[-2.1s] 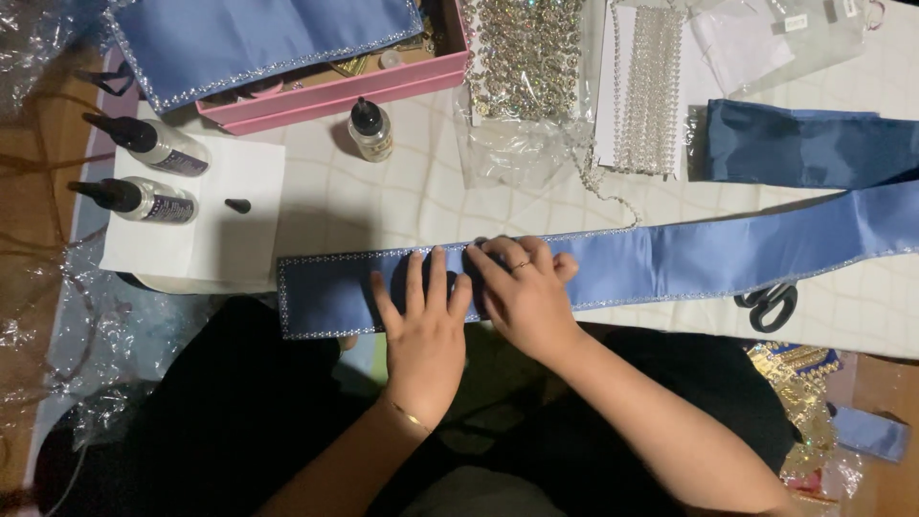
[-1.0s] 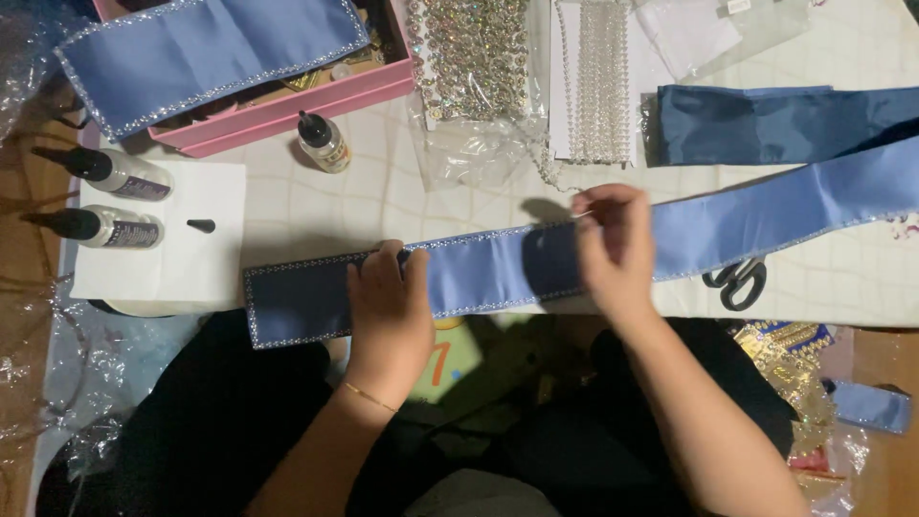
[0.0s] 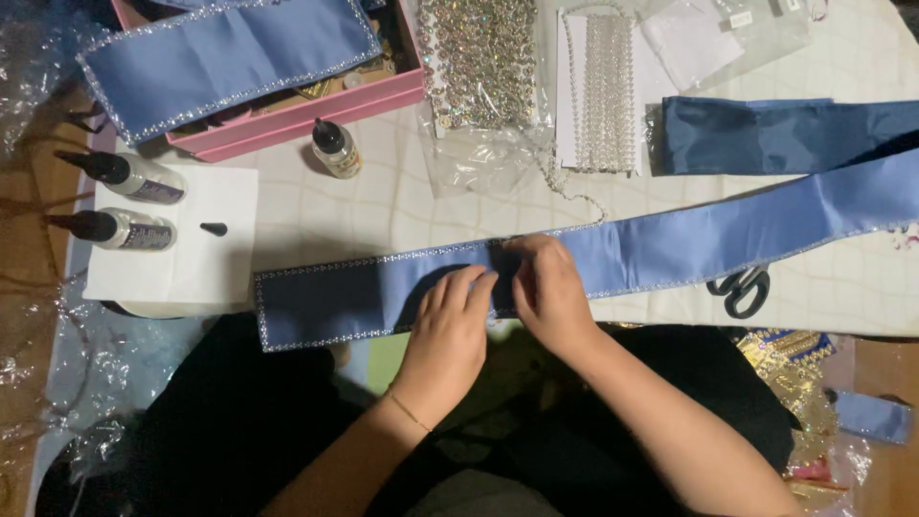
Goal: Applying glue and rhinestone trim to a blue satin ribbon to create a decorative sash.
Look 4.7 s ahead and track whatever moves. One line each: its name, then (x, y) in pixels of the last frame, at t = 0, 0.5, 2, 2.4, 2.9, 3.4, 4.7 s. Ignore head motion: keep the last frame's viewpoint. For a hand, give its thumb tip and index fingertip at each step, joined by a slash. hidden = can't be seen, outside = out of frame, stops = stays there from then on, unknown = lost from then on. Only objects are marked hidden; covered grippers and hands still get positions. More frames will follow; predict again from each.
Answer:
left hand: (480, 317)/(496, 274) (457, 298)/(469, 253) (495, 268)/(506, 245) (498, 274)/(509, 243) (498, 272)/(514, 245) (500, 273)/(513, 246) (506, 272)/(513, 248)
right hand: (518, 271)/(521, 265) (517, 268)/(506, 249) (541, 267)/(532, 248) (543, 264)/(531, 242) (545, 264)/(531, 241) (544, 259)/(530, 237) (537, 253)/(522, 226)

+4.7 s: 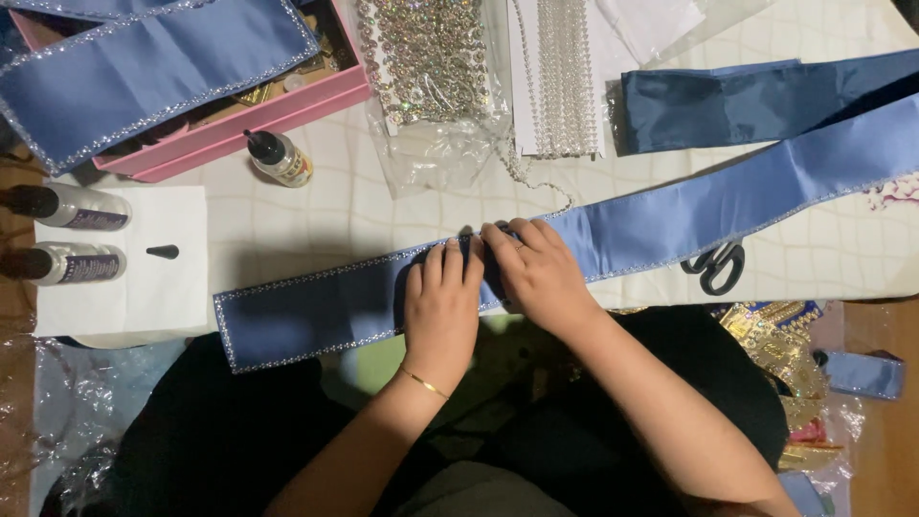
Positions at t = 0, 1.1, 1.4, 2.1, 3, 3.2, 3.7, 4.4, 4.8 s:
silver rhinestone trim strand: (557, 213) (559, 197) (567, 196) (559, 205) stops
left hand: (472, 269)/(477, 244) (451, 282)/(470, 256) (431, 294)/(444, 238) (408, 287)/(428, 248) (414, 310)/(416, 245) (418, 312)/(418, 246) (415, 311)/(415, 245) (406, 309)/(406, 241) (404, 308)/(401, 240)
right hand: (502, 247)/(482, 220) (531, 242)/(532, 202) (524, 236)/(526, 201) (496, 242)/(493, 213) (446, 233)/(466, 204) (449, 231)/(470, 207) (460, 262)/(447, 247) (449, 277)/(422, 245) (449, 271)/(432, 234)

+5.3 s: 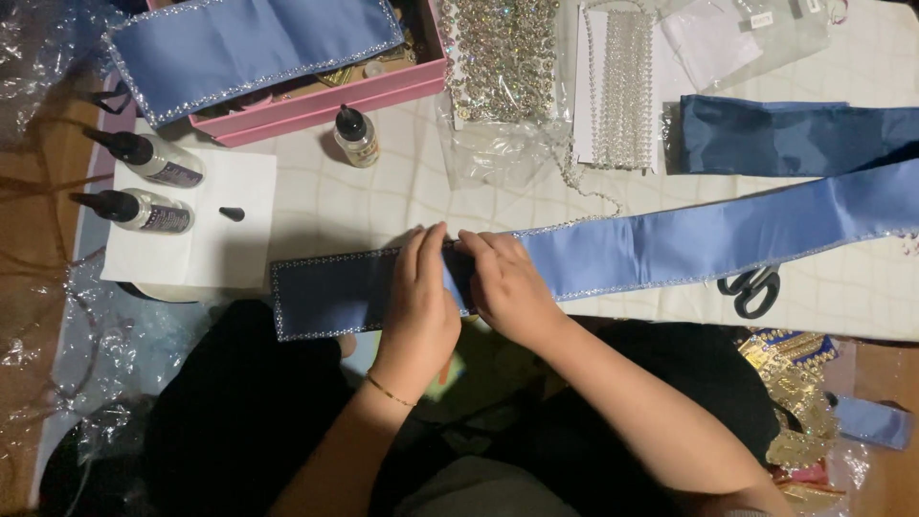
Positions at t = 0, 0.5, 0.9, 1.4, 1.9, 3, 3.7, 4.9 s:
long blue satin ribbon: (636, 251) (636, 251) (636, 251) (629, 278) (603, 327) (576, 301) (584, 294) (544, 333)
silver rhinestone trim strand: (599, 217) (596, 227) (596, 227) (596, 227) (532, 210) (501, 196) (534, 184) (522, 206)
left hand: (435, 291)/(443, 225) (417, 264)/(398, 260) (430, 343)/(443, 350) (384, 326)/(381, 343) (251, 413)/(225, 377) (430, 303)/(386, 253) (433, 299)/(396, 256) (429, 291)/(397, 250)
right hand: (476, 274)/(463, 230) (489, 265)/(477, 228) (491, 290)/(482, 242) (495, 299)/(484, 262) (502, 301)/(499, 263) (476, 261)/(478, 226) (476, 234)/(455, 219) (482, 244)/(476, 232)

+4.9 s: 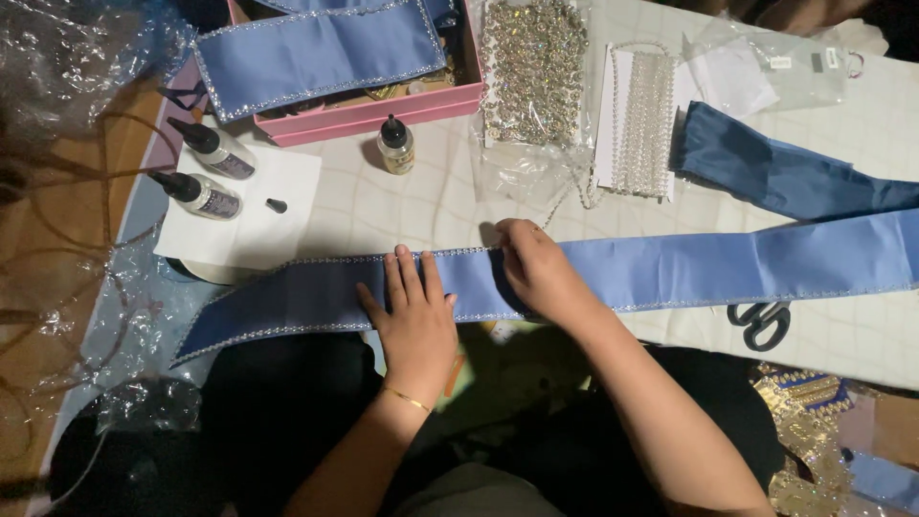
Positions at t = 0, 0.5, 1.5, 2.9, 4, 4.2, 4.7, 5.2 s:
left hand: (453, 294)/(427, 253) (456, 298)/(428, 257) (455, 298)/(433, 258) (450, 305)/(439, 267) (418, 312)/(421, 261) (393, 300)/(404, 260) (406, 308)/(416, 265) (404, 307)/(416, 266)
right hand: (506, 253)/(502, 241) (502, 252)/(504, 244) (505, 256)/(502, 245) (464, 283)/(442, 250) (468, 288)/(440, 255) (466, 291)/(440, 261) (469, 289)/(441, 255) (459, 291)/(426, 256)

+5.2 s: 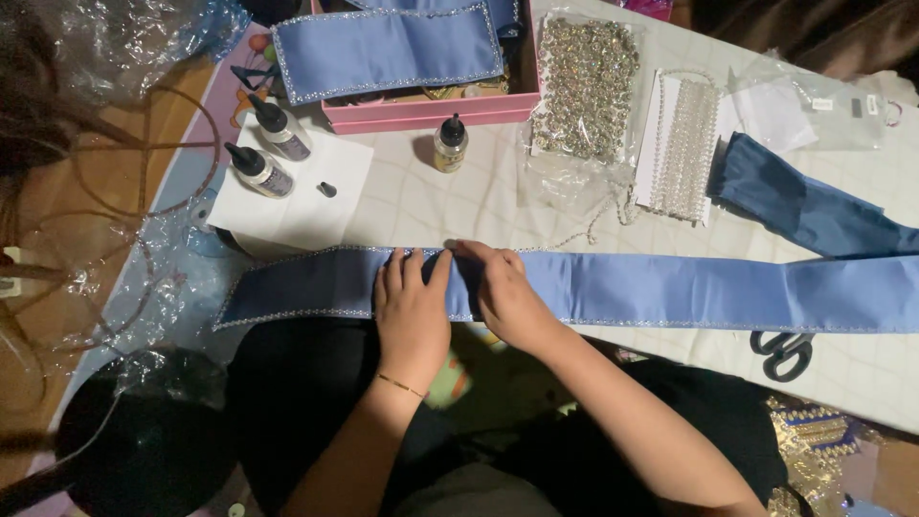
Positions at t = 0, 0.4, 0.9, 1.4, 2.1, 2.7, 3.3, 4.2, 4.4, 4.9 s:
right hand: (488, 283)/(462, 244) (467, 283)/(469, 262) (464, 284)/(468, 262) (487, 277)/(497, 259) (498, 253)/(505, 228) (462, 285)/(467, 265) (474, 290)/(482, 275) (494, 281)/(509, 264) (484, 291)/(496, 277) (485, 291)/(494, 276)

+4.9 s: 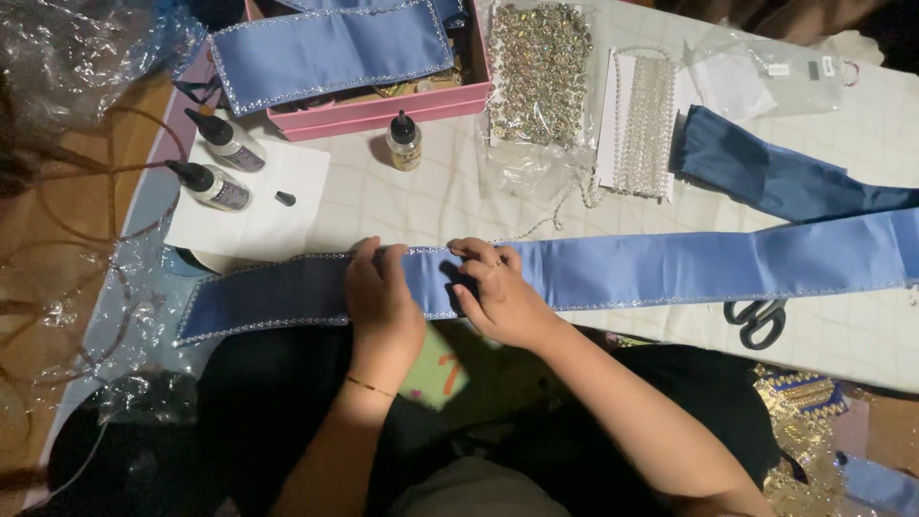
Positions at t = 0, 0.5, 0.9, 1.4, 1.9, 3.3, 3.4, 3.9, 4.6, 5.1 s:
left hand: (403, 281)/(400, 247) (317, 270)/(298, 268) (469, 249)/(476, 238) (524, 242)/(521, 230) (523, 241)/(523, 228) (410, 213)/(419, 201) (412, 217)/(422, 197) (440, 221)/(449, 197) (437, 222)/(450, 194) (447, 229)/(453, 196)
right hand: (455, 288)/(462, 273) (461, 287)/(464, 268) (516, 256)/(510, 245) (538, 240)/(537, 233) (524, 238)/(522, 229) (477, 252)/(473, 241) (478, 253)/(473, 241) (478, 251)/(475, 239) (482, 253)/(475, 232) (488, 253)/(476, 233)

